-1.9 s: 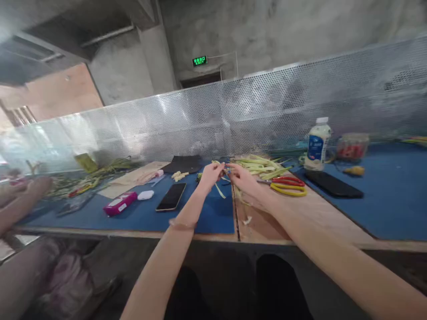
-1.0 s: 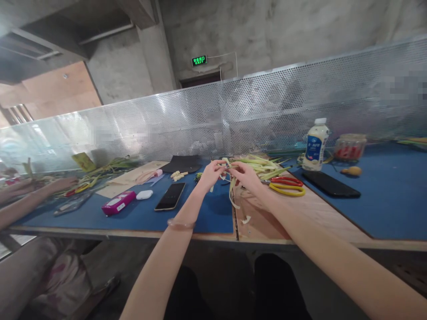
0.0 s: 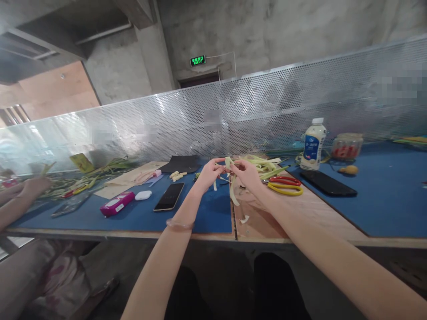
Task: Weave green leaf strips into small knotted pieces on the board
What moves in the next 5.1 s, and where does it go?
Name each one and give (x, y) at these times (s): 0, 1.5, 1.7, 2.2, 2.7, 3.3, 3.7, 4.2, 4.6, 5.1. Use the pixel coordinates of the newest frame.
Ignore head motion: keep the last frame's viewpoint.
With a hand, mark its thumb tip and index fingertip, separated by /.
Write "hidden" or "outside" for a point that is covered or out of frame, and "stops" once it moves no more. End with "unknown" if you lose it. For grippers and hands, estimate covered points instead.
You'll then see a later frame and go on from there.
left hand: (227, 167)/(226, 160) (226, 164)/(230, 168) stops
right hand: (231, 164)/(230, 163) (229, 163)/(226, 163) (229, 165)/(227, 161) (231, 163)/(229, 160) (230, 165)/(228, 162) (225, 172)/(223, 169) (228, 168)/(226, 168) (231, 167)/(230, 166) (233, 165)/(232, 164) (228, 170)/(227, 170)

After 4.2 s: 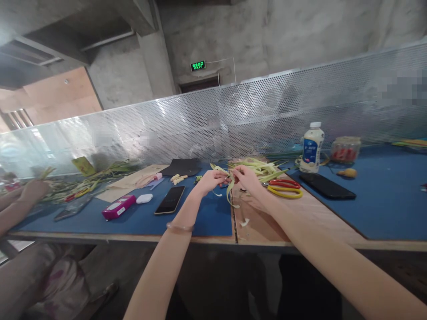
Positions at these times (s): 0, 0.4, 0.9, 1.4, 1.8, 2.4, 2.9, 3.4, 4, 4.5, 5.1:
left hand: (228, 176)/(230, 176) (229, 176)/(231, 175) (229, 176)/(223, 161) (220, 169)/(222, 164) (223, 173)/(223, 173) (226, 174)/(227, 175) (226, 175)/(227, 176) (227, 178)/(226, 183) (222, 174)/(224, 173) stops

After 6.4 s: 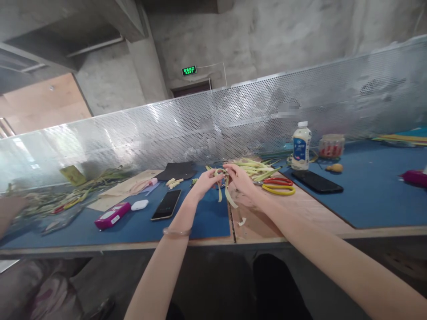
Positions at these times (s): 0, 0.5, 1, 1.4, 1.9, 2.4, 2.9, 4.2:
right hand: (225, 169)/(223, 166) (222, 171)/(220, 168) (222, 173)/(219, 167) (222, 171)/(220, 168) (222, 171)/(219, 168) (219, 177)/(216, 169) (222, 173)/(221, 169) (223, 170)/(224, 166)

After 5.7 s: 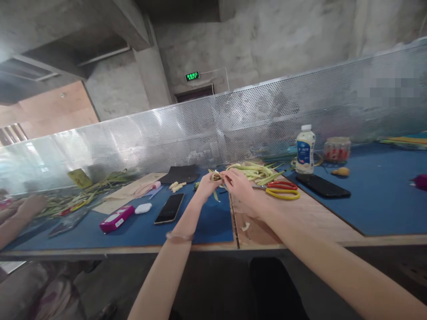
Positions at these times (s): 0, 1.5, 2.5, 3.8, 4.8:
right hand: (221, 178)/(220, 175) (227, 173)/(226, 164) (232, 171)/(226, 162) (234, 167)/(232, 165) (235, 166)/(235, 160)

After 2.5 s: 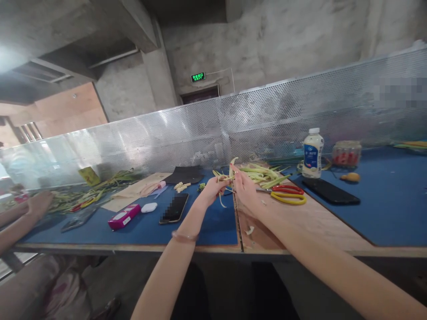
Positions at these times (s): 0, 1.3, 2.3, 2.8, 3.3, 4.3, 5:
knotted green leaf strip piece: (225, 179) (228, 180) (222, 182) (220, 181) (222, 181) (233, 174) (237, 171)
right hand: (238, 174)/(232, 165) (239, 170)/(237, 169) (241, 169)/(240, 163) (229, 182)/(231, 172) (230, 184)/(231, 181) (240, 176)/(241, 173) (240, 175)/(242, 171)

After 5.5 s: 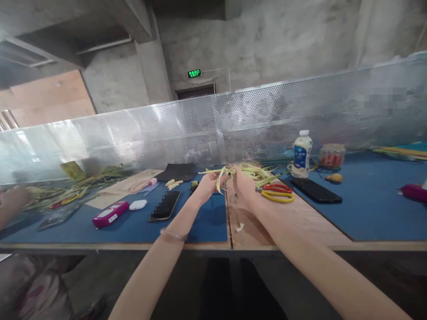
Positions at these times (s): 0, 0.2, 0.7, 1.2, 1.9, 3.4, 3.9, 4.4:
knotted green leaf strip piece: (224, 172) (221, 174) (219, 174) (217, 174) (216, 179) (211, 176) stops
left hand: (227, 178)/(229, 173) (226, 178)/(227, 178) (222, 175)/(226, 174) (215, 169)/(221, 171) (216, 171)/(221, 172) (208, 168)/(210, 167) (208, 168)/(209, 166) (204, 166)/(206, 166)
right hand: (230, 176)/(233, 171) (229, 180)/(231, 174) (228, 180)/(228, 173) (225, 181)/(223, 172) (224, 183)/(224, 176) (220, 185)/(219, 174) (212, 191)/(214, 188) (214, 190)/(219, 190)

